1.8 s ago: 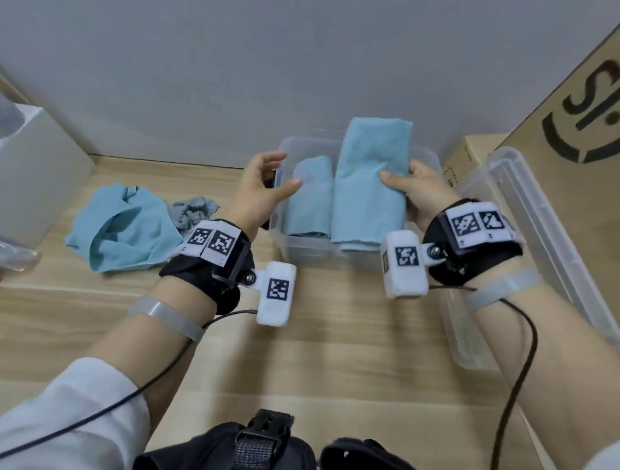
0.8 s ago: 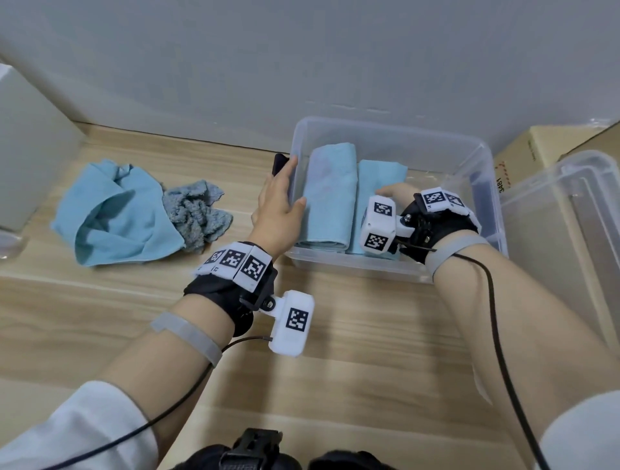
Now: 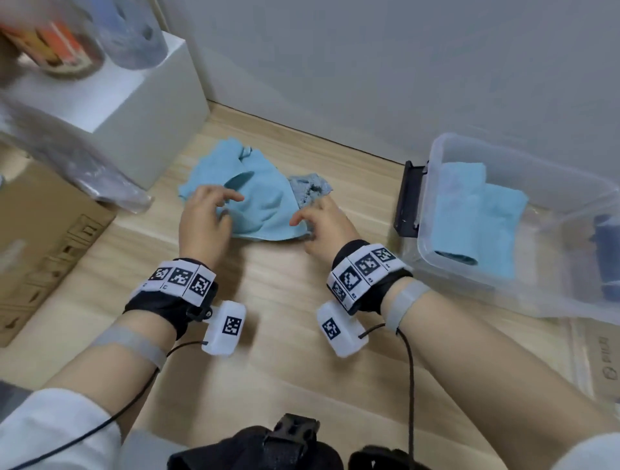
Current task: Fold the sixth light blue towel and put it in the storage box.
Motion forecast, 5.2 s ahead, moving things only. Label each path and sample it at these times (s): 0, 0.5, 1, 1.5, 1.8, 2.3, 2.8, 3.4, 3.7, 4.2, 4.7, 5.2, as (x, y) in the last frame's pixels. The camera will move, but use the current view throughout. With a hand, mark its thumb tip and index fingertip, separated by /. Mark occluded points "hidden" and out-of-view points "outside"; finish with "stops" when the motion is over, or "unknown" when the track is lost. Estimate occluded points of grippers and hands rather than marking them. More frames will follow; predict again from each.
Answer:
light blue towel: (247, 192) (250, 192) (290, 171) (386, 318) (378, 350) (428, 344) (355, 386) (345, 352) (344, 349) stops
left hand: (220, 217)/(240, 201) (204, 191)/(214, 189) (149, 98)/(155, 85) (146, 186)/(143, 216) (215, 191)/(228, 185) (251, 304)/(270, 325) (266, 374)/(274, 386) (277, 297)/(277, 305) (276, 287)/(271, 297) (274, 291)/(253, 284) (333, 377)/(329, 318) (349, 421)/(344, 346)
right hand: (312, 241)/(290, 225) (298, 217)/(297, 215) (487, 135)/(501, 129) outside outside outside (463, 397)/(467, 408) (446, 322)/(442, 330) (447, 316)/(441, 316) (440, 321)/(456, 310) (347, 372)/(357, 323) (337, 402)/(346, 347)

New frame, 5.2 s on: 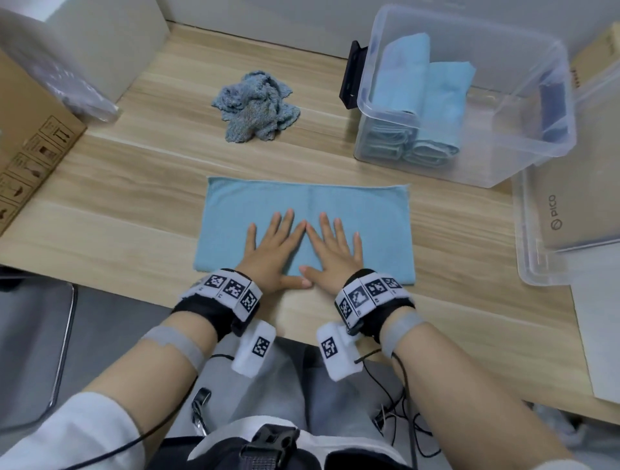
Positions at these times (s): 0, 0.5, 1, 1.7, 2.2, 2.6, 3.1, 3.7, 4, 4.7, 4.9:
light blue towel: (306, 228) (309, 229) (302, 208) (328, 197) (335, 207) (335, 211) (351, 199) (357, 211) (354, 212) (352, 206) (362, 220)
left hand: (310, 281)/(303, 220) (267, 266)/(253, 211) (219, 206)/(193, 185) (267, 203)/(267, 167) (260, 203)/(259, 182) (265, 212)/(260, 190) (308, 199)/(309, 190) (323, 213)/(321, 207) (325, 212)/(317, 206) (336, 197)/(345, 190) (333, 208)/(334, 194)
right hand: (300, 267)/(306, 221) (351, 267)/(365, 224) (319, 219)/(332, 190) (258, 172)/(255, 194) (289, 226)/(307, 210) (286, 248)/(299, 220) (307, 188)/(301, 199) (341, 218)/(356, 208) (340, 200)/(335, 180) (335, 187)/(347, 176) (367, 216)/(375, 204)

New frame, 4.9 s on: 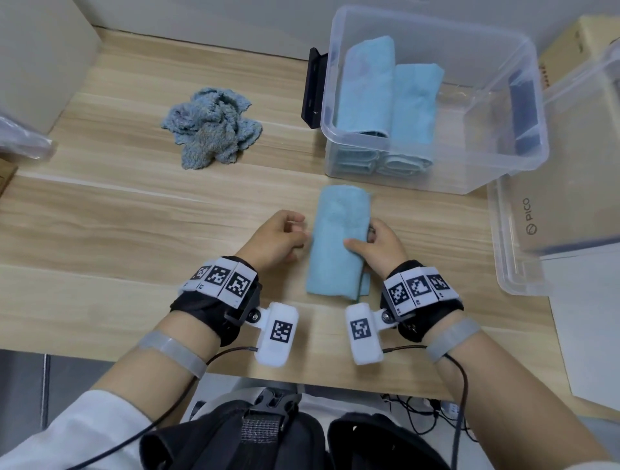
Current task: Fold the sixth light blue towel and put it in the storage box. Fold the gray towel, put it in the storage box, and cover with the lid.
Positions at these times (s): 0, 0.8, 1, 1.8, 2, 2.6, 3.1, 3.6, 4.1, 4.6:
light blue towel: (339, 240) (326, 201) (347, 163) (420, 96) (419, 101) (425, 92) stops
gray knitted towel: (211, 127) (211, 127) (211, 127) (211, 127) (211, 127) (211, 127) (210, 126) (203, 124) (167, 63) (193, 123)
left hand: (307, 236)/(307, 220) (327, 207)/(323, 175) (346, 172)/(336, 138) (345, 87)/(346, 52) (341, 85)/(346, 54) (260, 118)/(262, 98) (194, 141)/(184, 133) (181, 130)/(169, 129) outside outside
right hand: (343, 239)/(351, 223) (342, 190)/(354, 171) (356, 166)/(360, 145) (430, 106)/(441, 79) (415, 113)/(428, 93) (334, 74)/(333, 37) (229, 97)/(226, 96) (214, 101)/(214, 91) outside (288, 88)/(279, 76)

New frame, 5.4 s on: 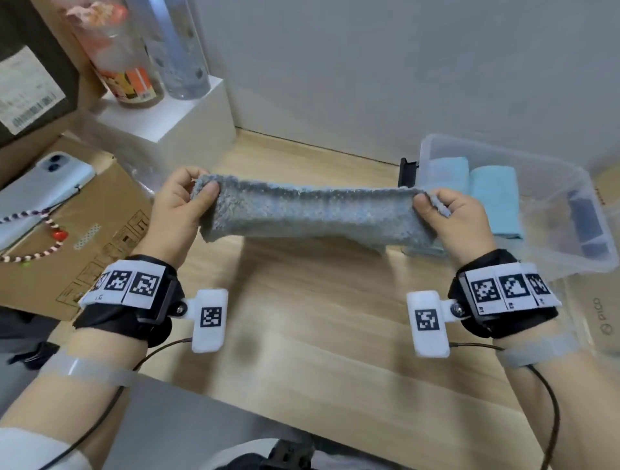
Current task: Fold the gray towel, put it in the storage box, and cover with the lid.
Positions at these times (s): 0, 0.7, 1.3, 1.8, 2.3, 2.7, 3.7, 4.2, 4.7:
gray knitted towel: (318, 211) (303, 295) (304, 296) (305, 292) (303, 286) (311, 285) (325, 290) (344, 290) (343, 293)
left hand: (213, 184)/(213, 182) (240, 261)/(239, 265) (243, 259)/(227, 254) (293, 296)/(290, 262) (242, 283)/(216, 264) (246, 287)/(234, 293) (278, 288)/(261, 275) (329, 288)/(319, 275) (329, 282)/(307, 261)
right hand: (410, 196)/(415, 211) (365, 268)/(371, 280) (364, 263)/(379, 257) (317, 314)/(328, 263) (311, 308)/(306, 261) (279, 297)/(293, 265) (373, 300)/(386, 278) (372, 301)/(391, 270) (372, 300)/(389, 272)

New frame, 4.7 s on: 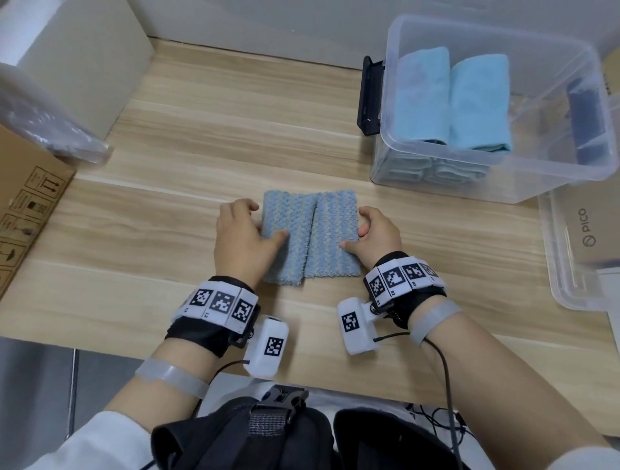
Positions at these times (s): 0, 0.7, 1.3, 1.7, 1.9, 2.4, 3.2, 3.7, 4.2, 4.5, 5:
gray knitted towel: (310, 235) (294, 234) (311, 233) (354, 231) (349, 230) (399, 196) (611, 79) (542, 107) (531, 143) stops
clear plastic box lid: (583, 237) (583, 237) (583, 237) (583, 237) (583, 237) (583, 237) (583, 237) (583, 237) (583, 237) outside outside
left hand: (286, 228)/(258, 207) (242, 218)/(236, 214) (287, 238)/(263, 225) (346, 218)/(337, 207) (333, 226)/(313, 213) (384, 202)/(384, 175) (415, 88)/(393, 57) (394, 87)/(389, 57) (392, 93)/(390, 57) (379, 105)/(376, 70) (370, 113)/(367, 76)
right hand: (339, 241)/(357, 207) (340, 241)/(354, 207) (339, 241)/(355, 207) (375, 235)/(377, 219) (375, 236)/(373, 223) (395, 199)/(392, 177) (562, 97)/(569, 100) (520, 139)/(524, 144) outside outside outside

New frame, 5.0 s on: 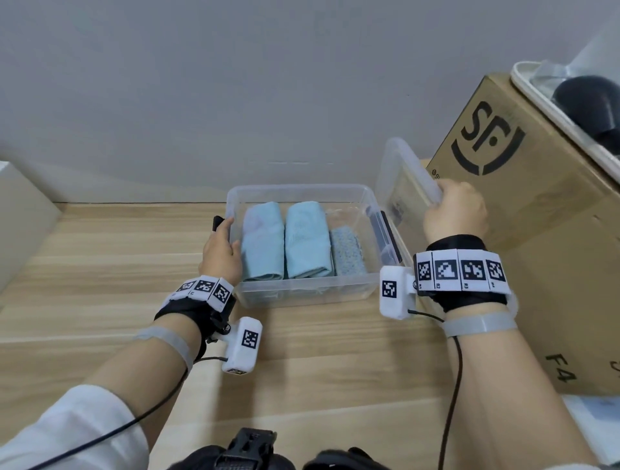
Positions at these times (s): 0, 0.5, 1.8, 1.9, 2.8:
clear plastic box lid: (421, 208) (329, 202) (308, 236) (308, 236) (314, 232)
left hand: (234, 242)/(229, 217) (196, 212)/(221, 215) (235, 229)/(217, 238) (234, 230)/(216, 228) (249, 230)/(228, 224)
right hand: (444, 204)/(436, 184) (332, 222)/(305, 208) (370, 229)/(399, 234) (371, 229)/(401, 229) (359, 227)/(397, 225)

